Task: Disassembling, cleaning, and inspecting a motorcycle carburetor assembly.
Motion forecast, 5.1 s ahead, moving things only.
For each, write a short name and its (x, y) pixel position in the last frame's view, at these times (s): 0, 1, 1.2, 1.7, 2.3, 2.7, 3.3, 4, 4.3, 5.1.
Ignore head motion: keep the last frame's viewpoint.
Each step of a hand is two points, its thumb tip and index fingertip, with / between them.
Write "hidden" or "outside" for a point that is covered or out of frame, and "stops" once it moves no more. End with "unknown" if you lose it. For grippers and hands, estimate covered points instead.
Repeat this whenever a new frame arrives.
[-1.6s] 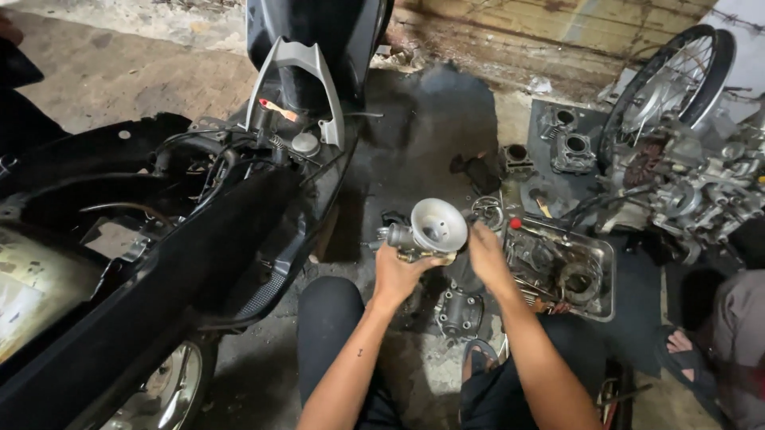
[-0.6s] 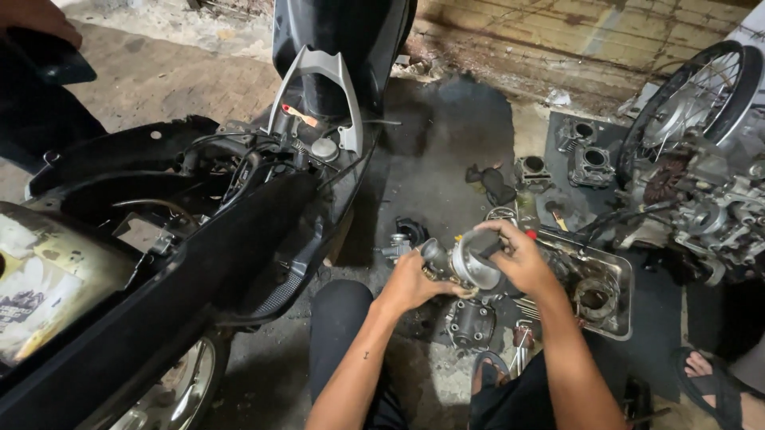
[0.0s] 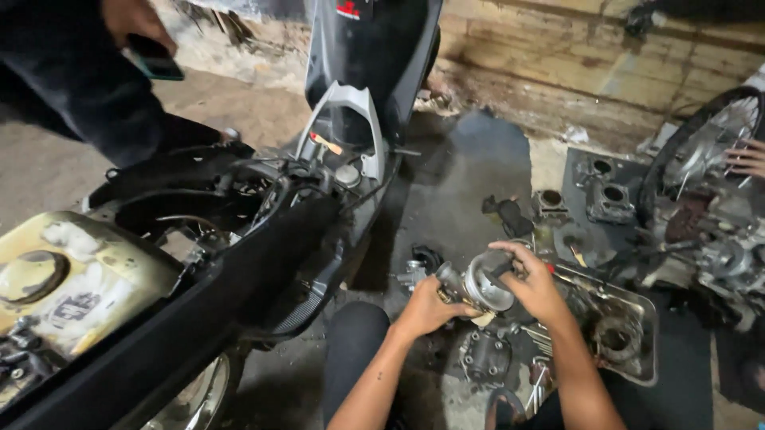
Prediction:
silver carburetor with flared intake: (472, 289) (465, 277) (463, 276) (467, 276) (500, 265) (540, 289) (606, 304) (623, 321) (620, 320) (616, 319)
dark grey cleaning cloth: (496, 265) (487, 254) (487, 252) (492, 253) (541, 288) (582, 314) (629, 351) (657, 335) (661, 317) (659, 315)
left hand: (481, 318)/(463, 292) (469, 302)/(459, 288) (470, 302)/(460, 288) (472, 303)/(461, 288) (503, 272)/(499, 278) (555, 302)/(536, 301) (624, 326)/(590, 315) (635, 362)/(599, 334) (632, 369)/(600, 338) (622, 364)/(592, 334)
right hand: (501, 276)/(493, 243) (494, 268)/(490, 248) (493, 268)/(490, 247) (498, 269)/(495, 251) (553, 285)/(555, 268) (581, 319)/(588, 296) (649, 353)/(659, 345) (674, 349)/(684, 331) (654, 331)/(679, 331) (651, 326)/(677, 330)

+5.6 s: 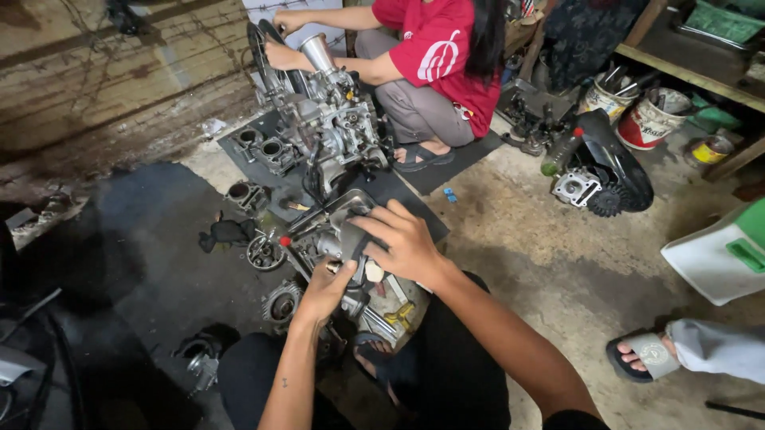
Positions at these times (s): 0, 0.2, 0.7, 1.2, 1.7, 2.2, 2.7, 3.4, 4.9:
silver carburetor with flared intake: (339, 247) (338, 243) (335, 243) (341, 246) (340, 241) (355, 241) (343, 235) stops
dark grey cleaning cloth: (355, 239) (349, 226) (354, 238) (347, 221) (406, 226) (396, 240) (372, 240) (387, 242) (387, 242)
left hand: (354, 257)/(356, 259) (365, 256)/(349, 265) (351, 257)/(347, 262) (370, 261)/(334, 249) (334, 233)/(339, 241) (354, 243)/(360, 242) (359, 240)/(348, 237) (365, 250)/(349, 253) (373, 263)/(343, 246)
right hand: (363, 237)/(352, 220) (354, 233)/(347, 216) (365, 231)/(347, 219) (349, 224)/(362, 216) (419, 216)/(418, 217) (406, 234)/(392, 221) (390, 236)/(374, 215) (392, 215)/(384, 226) (391, 219)/(380, 211)

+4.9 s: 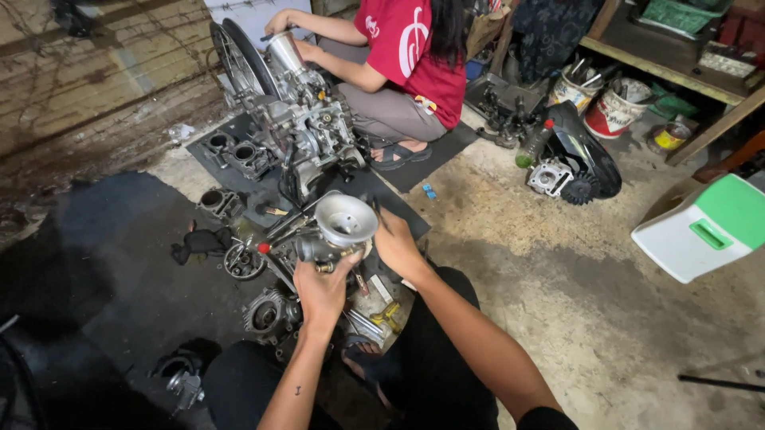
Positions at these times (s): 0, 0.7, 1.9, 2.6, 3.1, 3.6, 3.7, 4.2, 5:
dark grey cleaning cloth: (374, 236) (365, 237) (366, 245) (362, 244) (370, 240) (372, 262) (377, 272) (363, 240) (382, 281)
left hand: (364, 258)/(333, 244) (339, 244)/(328, 248) (347, 250)/(332, 256) (344, 248)/(334, 250) (343, 249)/(331, 249) (358, 257)/(331, 251) (362, 265)/(329, 249) (339, 230)/(331, 243) (367, 268)/(328, 243)
right hand: (377, 214)/(365, 208) (369, 226)/(361, 218) (367, 225)/(362, 212) (368, 226)/(354, 219) (375, 223)/(365, 218) (371, 221)/(356, 238) (370, 222)/(356, 236) (368, 225)/(365, 228) (363, 220)/(355, 234)

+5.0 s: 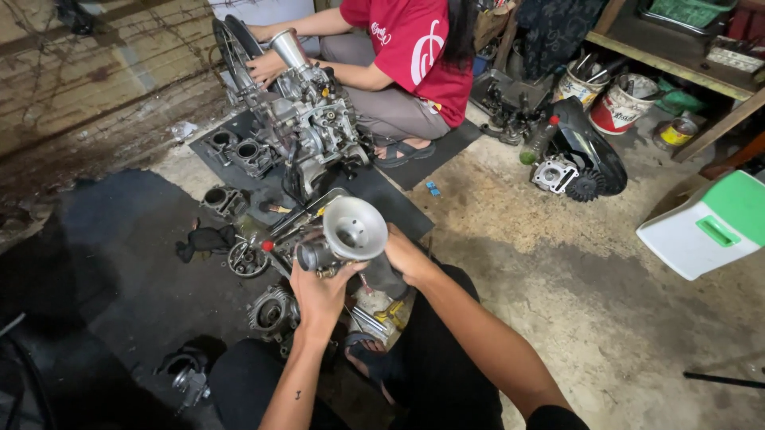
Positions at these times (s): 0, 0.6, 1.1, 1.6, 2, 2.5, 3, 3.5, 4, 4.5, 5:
silver carburetor with flared intake: (342, 242) (327, 235) (329, 236) (333, 238) (325, 235) (325, 237) (346, 269) (320, 241) (317, 242) (306, 242) (316, 244)
dark grey cleaning cloth: (382, 275) (370, 254) (368, 265) (374, 264) (370, 239) (370, 267) (396, 292) (367, 247) (354, 246) (359, 243) (350, 243)
left hand: (366, 261)/(327, 237) (351, 257)/(325, 251) (357, 256)/(324, 242) (371, 259)/(338, 253) (338, 244)/(328, 253) (354, 255)/(328, 251) (355, 287)/(320, 240) (337, 254)/(319, 260) (326, 223)/(312, 242) (321, 250)/(309, 248) (322, 228)/(323, 248)
right hand: (362, 214)/(355, 228) (373, 216)/(357, 206) (376, 221)/(354, 221) (378, 220)/(362, 236) (372, 228)/(366, 228) (370, 223)/(352, 238) (377, 231)/(363, 239) (367, 220)/(351, 236) (352, 235)/(361, 236) (357, 226)/(348, 232) (348, 240)/(356, 237)

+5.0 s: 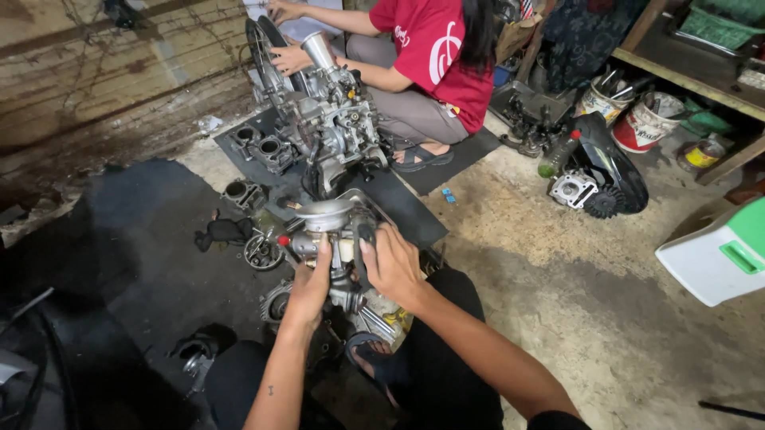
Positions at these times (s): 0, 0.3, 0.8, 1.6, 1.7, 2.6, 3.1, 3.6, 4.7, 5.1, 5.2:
silver carburetor with flared intake: (331, 242) (320, 237) (313, 240) (315, 238) (314, 243) (275, 272) (270, 295) (248, 320) (260, 318) (234, 329) (231, 335)
dark grey cleaning cloth: (365, 244) (367, 248) (361, 246) (368, 268) (367, 271) (327, 275) (328, 297) (298, 306) (305, 283) (301, 332) (299, 330)
left hand: (339, 227)/(337, 246) (337, 240)/(325, 242) (322, 242)/(316, 242) (338, 253)/(313, 261) (341, 253)/(315, 263) (299, 283)/(276, 288) (301, 303)/(277, 325) (271, 322)/(253, 334) (260, 315)/(275, 322) (202, 350)/(257, 318) (199, 355)/(253, 322)
right hand: (363, 240)/(371, 238) (368, 228)/(355, 237) (366, 233)/(358, 222) (359, 229)/(347, 241) (358, 229)/(346, 241) (322, 253)/(306, 253) (307, 263)/(316, 289) (299, 282)/(292, 289) (300, 272)/(287, 268) (305, 316)/(289, 308) (309, 323)/(293, 316)

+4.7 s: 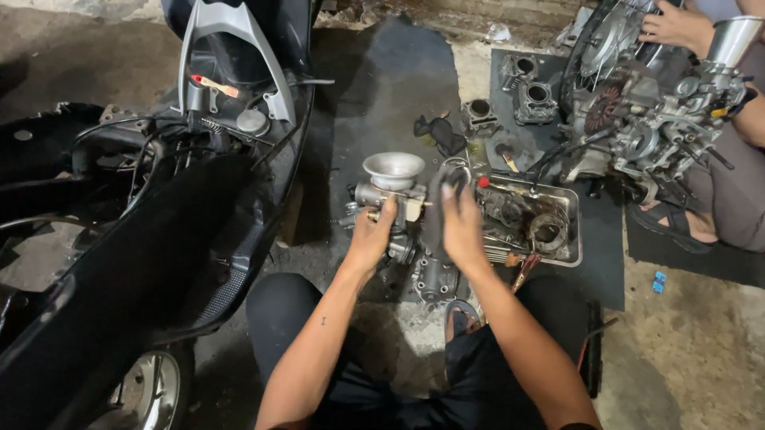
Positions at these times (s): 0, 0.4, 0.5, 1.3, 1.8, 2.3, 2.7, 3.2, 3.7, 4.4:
silver carburetor with flared intake: (393, 196) (374, 186) (369, 188) (356, 191) (407, 211) (346, 194) (343, 188) (343, 190) (342, 194) (352, 194)
dark grey cleaning cloth: (443, 205) (406, 233) (407, 230) (416, 241) (423, 260) (396, 232) (389, 236) (406, 231) (436, 219) (407, 235)
left hand: (394, 194)/(400, 210) (346, 179)/(392, 195) (343, 179)/(388, 195) (363, 184)/(373, 194) (424, 226)/(386, 197) (365, 205)/(366, 202) (330, 173)/(362, 194) (358, 188)/(362, 192) (324, 191)/(366, 189) (354, 185)/(358, 185)
right hand: (448, 193)/(444, 183) (420, 226)/(416, 210) (417, 234)/(412, 216) (413, 227)/(407, 228) (412, 209)/(407, 215) (401, 222)/(391, 214) (386, 251)/(398, 249) (409, 218)/(397, 225) (430, 208)/(423, 199) (399, 234)/(396, 217)

